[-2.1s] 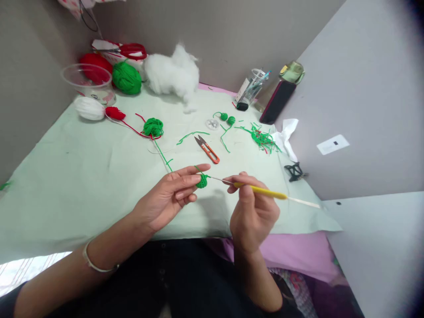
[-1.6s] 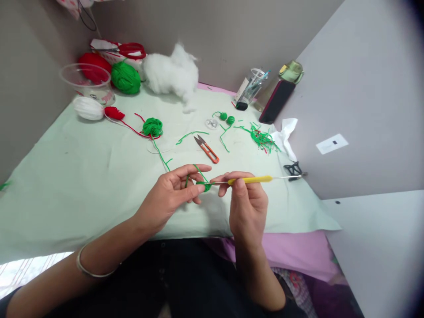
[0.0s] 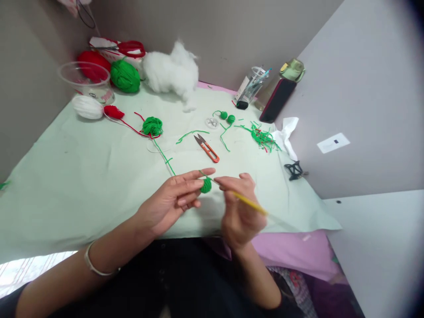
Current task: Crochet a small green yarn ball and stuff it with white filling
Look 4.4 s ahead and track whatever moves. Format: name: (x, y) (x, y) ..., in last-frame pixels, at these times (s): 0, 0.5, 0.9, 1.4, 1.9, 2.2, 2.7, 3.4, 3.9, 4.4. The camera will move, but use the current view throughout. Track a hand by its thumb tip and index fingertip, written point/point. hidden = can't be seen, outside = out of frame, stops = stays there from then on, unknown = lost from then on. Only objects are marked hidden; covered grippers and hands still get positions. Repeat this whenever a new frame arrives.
yellow-handled crochet hook: (248, 202) (252, 181) (219, 221) (239, 203) (252, 189) (254, 180) (259, 190) (251, 185) (252, 194) (248, 191)
left hand: (208, 180)/(216, 172) (207, 186)/(212, 171) (213, 185)/(212, 166) (214, 184)/(215, 167) (215, 189)/(217, 168) (208, 186)/(212, 171) (207, 178)/(212, 166) (207, 181)/(211, 167) (209, 186)/(210, 168) (211, 186)/(215, 169)
right hand: (228, 188)/(218, 182) (239, 180)/(227, 179) (214, 194)/(204, 189) (218, 190)/(209, 183) (230, 181)/(221, 179) (240, 180)/(228, 180) (238, 185)/(225, 180) (234, 182)/(223, 180) (228, 188)/(216, 183) (229, 184)/(218, 181)

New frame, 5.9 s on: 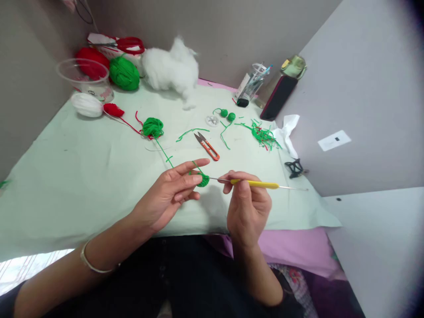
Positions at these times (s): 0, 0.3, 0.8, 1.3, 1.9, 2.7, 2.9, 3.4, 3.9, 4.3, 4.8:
yellow-handled crochet hook: (256, 184) (236, 204) (249, 186) (255, 178) (253, 176) (255, 187) (253, 186) (260, 193) (255, 186) (253, 197) (254, 178)
small green crochet piece: (203, 180) (209, 186) (208, 186) (204, 184) (207, 187) (204, 183) (208, 186) (204, 187) (209, 187) (205, 182) (210, 189)
left hand: (206, 176)/(211, 163) (212, 180)/(214, 164) (211, 184)/(214, 166) (209, 182)/(211, 167) (210, 184)/(212, 168) (205, 178)/(210, 162) (209, 183)/(211, 162) (206, 186)/(208, 161) (210, 181)/(213, 163) (207, 177)/(213, 170) (211, 184)/(216, 170)
right hand: (239, 181)/(226, 177) (216, 187)/(207, 180) (228, 181)/(218, 177) (243, 176)/(232, 178) (239, 175)/(228, 177) (241, 184)/(227, 182) (234, 181)/(223, 177) (234, 188)/(221, 184) (239, 182)/(225, 179) (228, 186)/(220, 179) (240, 177)/(229, 177)

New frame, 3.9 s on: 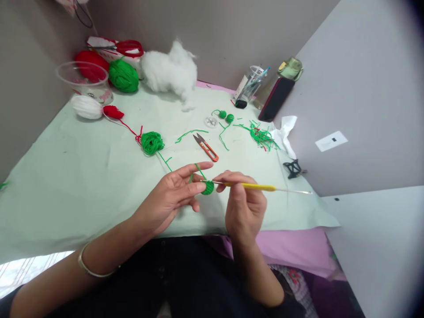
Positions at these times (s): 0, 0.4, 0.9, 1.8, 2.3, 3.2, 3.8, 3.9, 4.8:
yellow-handled crochet hook: (254, 186) (252, 197) (252, 178) (224, 216) (254, 185) (247, 183) (247, 211) (247, 212) (247, 190)
small green crochet piece: (208, 187) (204, 183) (209, 189) (205, 190) (201, 181) (207, 185) (202, 183) (202, 183) (209, 188)
right hand: (237, 183)/(224, 179) (227, 186)/(219, 180) (239, 178)/(228, 177) (211, 193)/(203, 187) (240, 181)/(228, 179) (227, 178)/(218, 176) (222, 194)/(210, 189) (222, 196)/(211, 190) (227, 183)/(217, 180)

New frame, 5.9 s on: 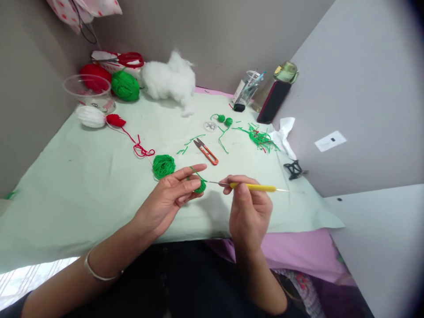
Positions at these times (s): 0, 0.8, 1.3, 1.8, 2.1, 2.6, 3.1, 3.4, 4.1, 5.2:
yellow-handled crochet hook: (254, 186) (298, 198) (342, 202) (316, 201) (295, 199) (248, 196) (269, 193) (256, 196) (239, 191) (249, 184)
small green crochet piece: (201, 185) (316, 216) (370, 224) (358, 207) (351, 198) (209, 223) (220, 193) (212, 196) (198, 195) (200, 192)
loose green yarn bundle: (164, 166) (108, 105) (133, 121) (108, 103) (124, 89) (134, 112) stops
left hand: (206, 181)/(208, 167) (134, 97)/(129, 90) (141, 131)/(153, 116) (104, 87)/(109, 89) (115, 79)/(113, 67) (161, 119)/(239, 135) (215, 191)/(222, 166) (211, 195)/(213, 161) (206, 195)/(202, 160) (202, 190)/(202, 165)
right hand: (234, 185)/(223, 181) (316, 187)/(309, 193) (355, 202)/(378, 200) (413, 220)/(410, 232) (354, 180)/(362, 189) (228, 198)/(211, 200) (245, 185)/(237, 182) (231, 187)/(221, 185) (215, 187)/(209, 182) (230, 182)/(221, 184)

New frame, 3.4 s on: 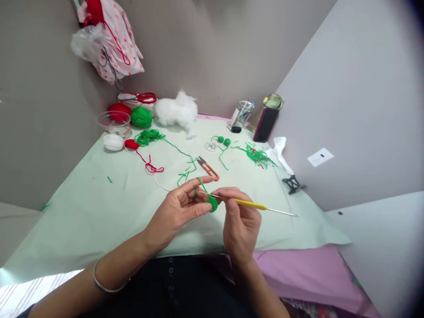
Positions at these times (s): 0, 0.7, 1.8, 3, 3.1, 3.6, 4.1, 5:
yellow-handled crochet hook: (247, 203) (234, 200) (242, 194) (235, 217) (217, 234) (241, 200) (220, 235) (246, 203)
small green crochet piece: (212, 204) (201, 204) (202, 202) (203, 201) (203, 202) (205, 204) (198, 204) (201, 202)
left hand: (211, 203)/(213, 175) (208, 204)/(204, 176) (204, 200)/(204, 179) (208, 201)/(205, 180) (208, 199)/(207, 183) (207, 201)/(210, 188) (206, 204)/(204, 182) (206, 200)/(208, 187)
right hand: (227, 197)/(219, 194) (215, 197)/(210, 192) (227, 193)/(220, 194) (210, 206)/(203, 198) (207, 209)/(200, 201) (223, 198)/(216, 197) (208, 213)/(200, 206) (228, 200)/(219, 199)

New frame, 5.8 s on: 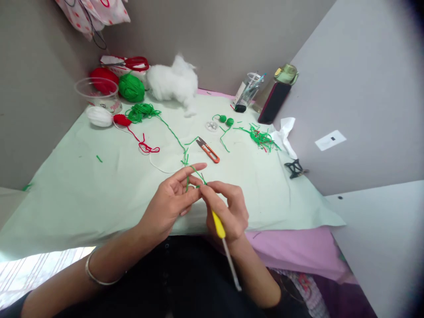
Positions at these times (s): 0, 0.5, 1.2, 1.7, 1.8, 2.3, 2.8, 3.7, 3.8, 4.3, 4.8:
yellow-handled crochet hook: (219, 223) (244, 197) (248, 179) (219, 226) (250, 203) (222, 222) (249, 183) (243, 197) (242, 203) (242, 192) (250, 199)
small green crochet piece: (199, 186) (206, 186) (206, 189) (205, 186) (203, 187) (202, 195) (206, 188) (205, 188) (206, 186) (204, 189) (200, 189)
right hand: (207, 198)/(200, 189) (215, 188)/(207, 182) (230, 179)/(223, 179) (210, 196)/(201, 191) (223, 191)/(212, 186) (209, 193)/(201, 189) (230, 180)/(220, 180) (219, 187)/(210, 185) (215, 190)/(207, 185) (222, 185)/(212, 184) (226, 192)/(214, 188)

